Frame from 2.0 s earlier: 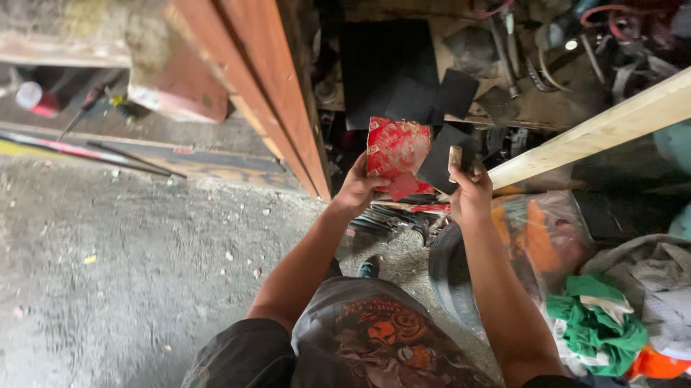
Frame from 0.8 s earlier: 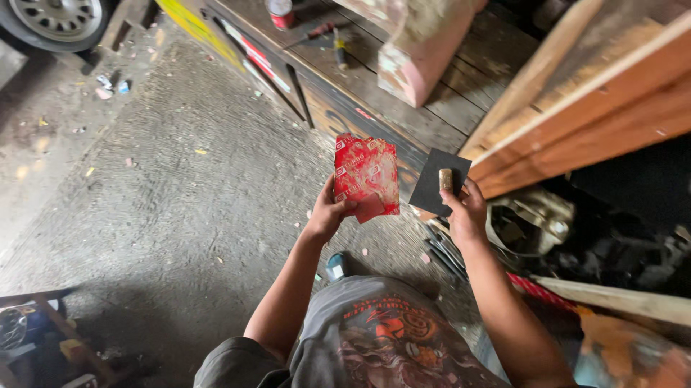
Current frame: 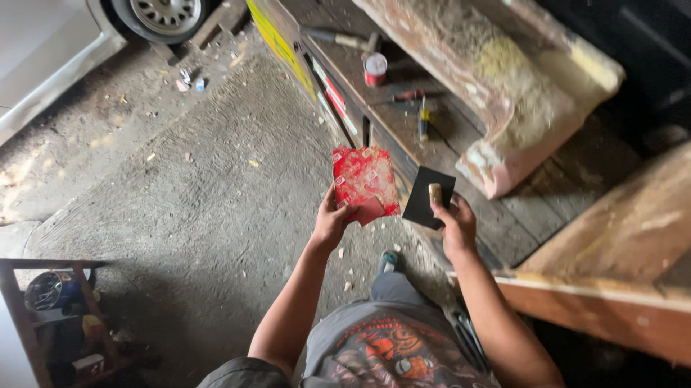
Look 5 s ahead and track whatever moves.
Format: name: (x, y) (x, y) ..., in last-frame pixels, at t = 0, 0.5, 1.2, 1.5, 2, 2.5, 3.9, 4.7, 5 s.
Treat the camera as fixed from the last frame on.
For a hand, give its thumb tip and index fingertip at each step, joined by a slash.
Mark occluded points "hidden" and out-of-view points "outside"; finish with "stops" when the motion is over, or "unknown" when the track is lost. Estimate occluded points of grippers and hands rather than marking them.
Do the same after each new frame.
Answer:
red printed card with small red spreader: (366, 183) (344, 148) (293, 87) (291, 63) (294, 33) (307, 27) (314, 17) stops
black square sheet with small beige tube: (429, 197) (406, 153) (346, 93) (341, 72) (340, 47) (341, 46) (340, 37) stops
left hand: (355, 205)/(347, 176) (337, 164)/(320, 139) (279, 91)/(265, 73) (278, 65)/(264, 49) (280, 28)/(270, 14) (294, 17)/(294, 2) (312, 20)/outside (368, 85)/(383, 72) (382, 98)/(398, 84)
right hand: (434, 206)/(442, 190) (411, 157)/(415, 145) (349, 93)/(354, 86) (342, 70)/(349, 65) (338, 42)/(345, 43) (339, 38)/(346, 46) (339, 27)/(364, 31) (392, 108)/(408, 108) (406, 116)/(421, 119)

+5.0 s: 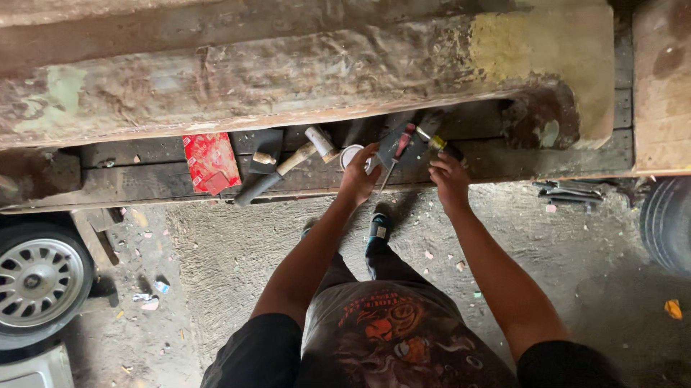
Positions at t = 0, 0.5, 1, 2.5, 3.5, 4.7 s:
metal-headed mallet with black grip: (292, 162) (292, 162) (292, 162) (292, 162) (294, 170) (321, 154)
red-handled screwdriver: (397, 153) (400, 147) (400, 142) (221, 198) (187, 203) (138, 129)
left hand: (384, 164)/(380, 136) (406, 146)/(401, 128) (404, 147)/(399, 132) (234, 197)/(223, 187) (202, 201)/(188, 192) (167, 129)/(149, 116)
right hand: (426, 156)/(434, 139) (425, 152)/(432, 135) (403, 155)/(409, 135) (291, 182)/(291, 165) (287, 181)/(302, 189) (324, 196)/(330, 191)

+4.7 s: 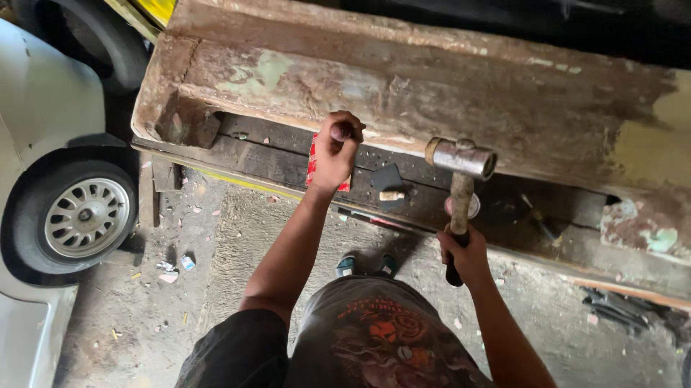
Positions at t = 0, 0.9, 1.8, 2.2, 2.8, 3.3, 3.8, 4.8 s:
metal-headed mallet with black grip: (461, 199) (448, 150) (460, 173) stops
red-handled screwdriver: (342, 131) (353, 121) (367, 116) (375, 116) stops
left hand: (355, 138)/(355, 124) (361, 129)/(364, 116) (372, 127)/(377, 114) (375, 128)/(383, 115) (378, 133)/(392, 118) stops
right hand: (439, 236)/(445, 233) (422, 179)/(429, 179) (431, 200)/(437, 199) stops

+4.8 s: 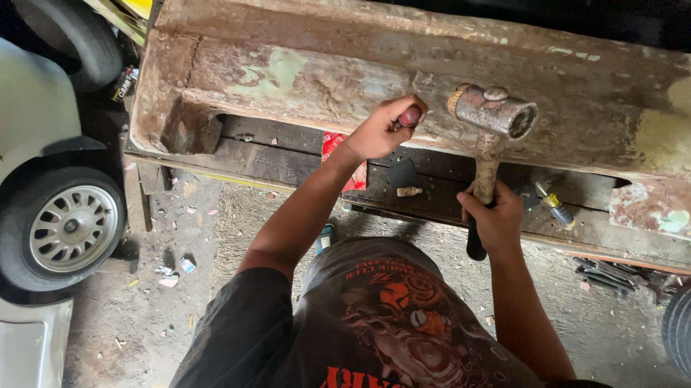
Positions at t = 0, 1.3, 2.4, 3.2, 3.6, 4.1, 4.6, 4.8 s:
metal-headed mallet with black grip: (487, 165) (492, 179) (495, 160) (517, 109) (538, 139) (560, 189) (579, 197) (583, 197)
red-handled screwdriver: (407, 117) (379, 106) (407, 96) (441, 77) (439, 72) (448, 108) (456, 123) (441, 112)
left hand: (406, 130)/(420, 118) (389, 117)/(394, 105) (409, 111)/(416, 100) (443, 95)/(442, 80) (442, 97)/(450, 78) (459, 122)/(460, 114) (482, 136)/(470, 130) (470, 120)/(454, 122)
right hand: (462, 194)/(468, 194) (462, 208)/(470, 203) (465, 188)/(475, 187) (504, 146)/(505, 146) (510, 175)/(514, 171) (516, 215)/(528, 212) (536, 224)/(547, 220) (542, 226)/(552, 220)

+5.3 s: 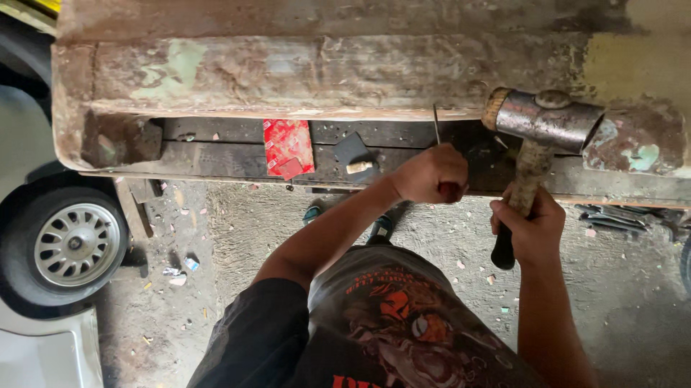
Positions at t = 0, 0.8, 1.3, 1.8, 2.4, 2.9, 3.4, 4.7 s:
metal-headed mallet with black grip: (531, 167) (553, 181) (526, 217) (512, 201) (511, 205) (521, 203) (516, 209) (521, 229)
red-handled screwdriver: (442, 154) (434, 156) (440, 146) (431, 147) (439, 149) (427, 151) (439, 148) (437, 148)
left hand: (455, 190)/(453, 185) (445, 182)/(445, 181) (466, 169)/(452, 163) (450, 162)/(450, 161) (457, 170)/(466, 161) (446, 168)/(445, 168) (453, 168)/(464, 162) (456, 165)/(458, 162)
right hand: (496, 203)/(505, 199) (512, 215)/(522, 210) (502, 231)/(518, 236) (509, 220)/(519, 212) (512, 221)/(522, 218) (513, 222)/(521, 218) (510, 225)/(517, 222) (510, 228)/(518, 218)

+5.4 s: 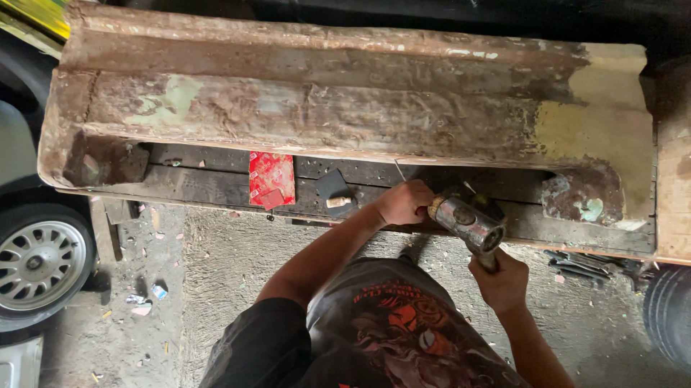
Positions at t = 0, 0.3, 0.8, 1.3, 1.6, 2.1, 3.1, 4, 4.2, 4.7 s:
metal-headed mallet with black grip: (478, 241) (481, 241) (467, 239) (481, 244) (481, 264) (494, 246) (500, 242) (449, 224) (424, 228) (426, 248)
red-handled screwdriver: (410, 189) (410, 190) (404, 190) (410, 190) (413, 191) (412, 194) (409, 213) (302, 216) (272, 210) (296, 201)
left hand: (422, 211)/(428, 206) (422, 209)/(429, 207) (428, 215)/(434, 211) (428, 215)/(434, 211) (431, 215)/(430, 210) (427, 216)/(427, 213) (425, 218)/(421, 219) (318, 208)/(306, 215) (292, 201)/(281, 208) (317, 216)/(302, 217)
right hand: (473, 257)/(480, 249) (475, 258)/(481, 250) (470, 268)/(482, 260) (478, 262)/(486, 258) (478, 272)/(488, 263) (484, 267)/(494, 262) (481, 252)/(493, 233) (419, 232)/(428, 231) (396, 231)/(406, 229) (397, 248)/(410, 242)

